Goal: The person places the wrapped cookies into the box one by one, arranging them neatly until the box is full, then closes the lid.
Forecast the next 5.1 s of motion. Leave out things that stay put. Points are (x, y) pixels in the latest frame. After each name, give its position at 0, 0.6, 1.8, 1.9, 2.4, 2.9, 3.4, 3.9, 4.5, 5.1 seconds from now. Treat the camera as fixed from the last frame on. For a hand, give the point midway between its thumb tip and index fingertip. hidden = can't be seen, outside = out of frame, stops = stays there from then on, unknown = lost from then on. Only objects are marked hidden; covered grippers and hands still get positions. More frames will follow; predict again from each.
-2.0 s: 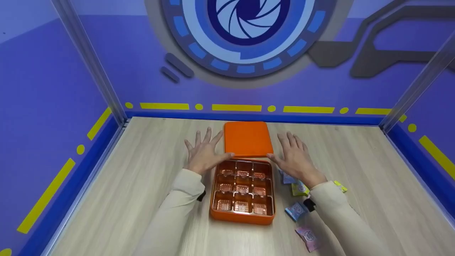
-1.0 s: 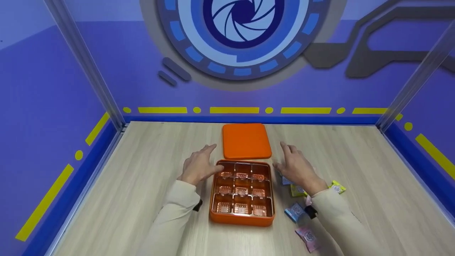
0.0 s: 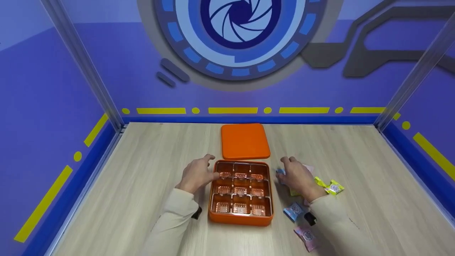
blue wrapped cookie: (282, 174) (281, 173) (281, 173) (281, 173) (280, 172) (280, 170) (281, 168) (281, 166) (277, 165) (269, 167)

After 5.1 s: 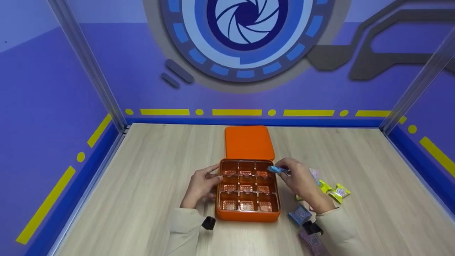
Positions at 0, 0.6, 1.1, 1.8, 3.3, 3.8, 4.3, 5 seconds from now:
blue wrapped cookie: (277, 170) (267, 172) (260, 175) (251, 178) (237, 188) (233, 191) (233, 192) (230, 196)
right hand: (279, 173) (269, 175) (263, 178) (253, 182) (238, 191) (235, 194) (234, 196) (233, 198)

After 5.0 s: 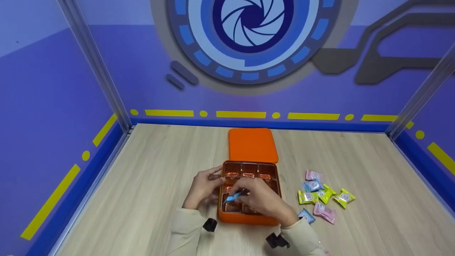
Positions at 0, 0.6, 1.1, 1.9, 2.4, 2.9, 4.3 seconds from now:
right hand: (235, 200) (234, 202) (233, 202) (233, 202) (234, 202) (237, 198) (248, 188)

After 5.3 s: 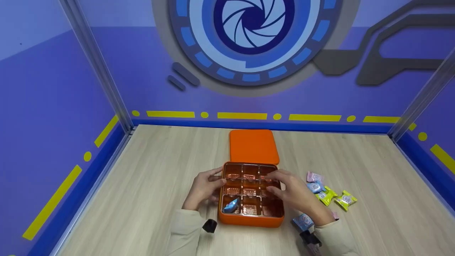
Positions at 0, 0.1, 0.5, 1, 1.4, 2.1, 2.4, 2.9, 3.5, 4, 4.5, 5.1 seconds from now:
blue wrapped cookie: (316, 187) (316, 187) (316, 187) (316, 187) (316, 187) (316, 187) (316, 187) (316, 187) (316, 187) (310, 186) stops
right hand: (268, 186) (269, 187) (273, 185) (279, 183) (284, 182) (299, 181) (305, 182) (310, 186) (311, 189) stops

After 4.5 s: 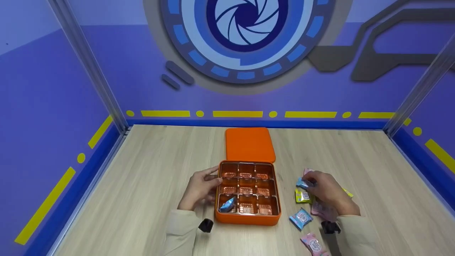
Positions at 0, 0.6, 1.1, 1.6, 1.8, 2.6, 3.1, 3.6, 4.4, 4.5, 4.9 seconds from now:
blue wrapped cookie: (303, 183) (301, 182) (302, 181) (302, 180) (302, 180) (305, 177) (303, 177) (302, 177) (297, 174) (296, 174) (293, 174)
right hand: (305, 187) (305, 187) (303, 185) (305, 186) (305, 185) (305, 182) (304, 180) (304, 181) (299, 178) stops

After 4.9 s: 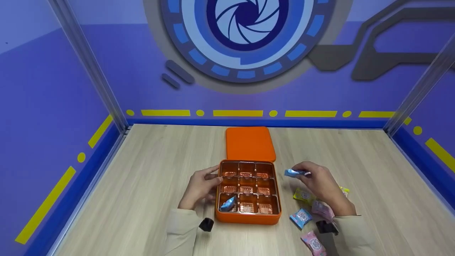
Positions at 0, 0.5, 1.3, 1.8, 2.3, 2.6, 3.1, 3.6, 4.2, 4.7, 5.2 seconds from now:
blue wrapped cookie: (294, 174) (290, 174) (286, 174) (278, 177) (271, 182) (268, 184) (261, 189) (254, 195) (250, 199) (248, 201) (247, 202)
right hand: (296, 176) (292, 177) (288, 178) (281, 181) (274, 185) (270, 188) (263, 192) (257, 197) (253, 200) (252, 203) (251, 204)

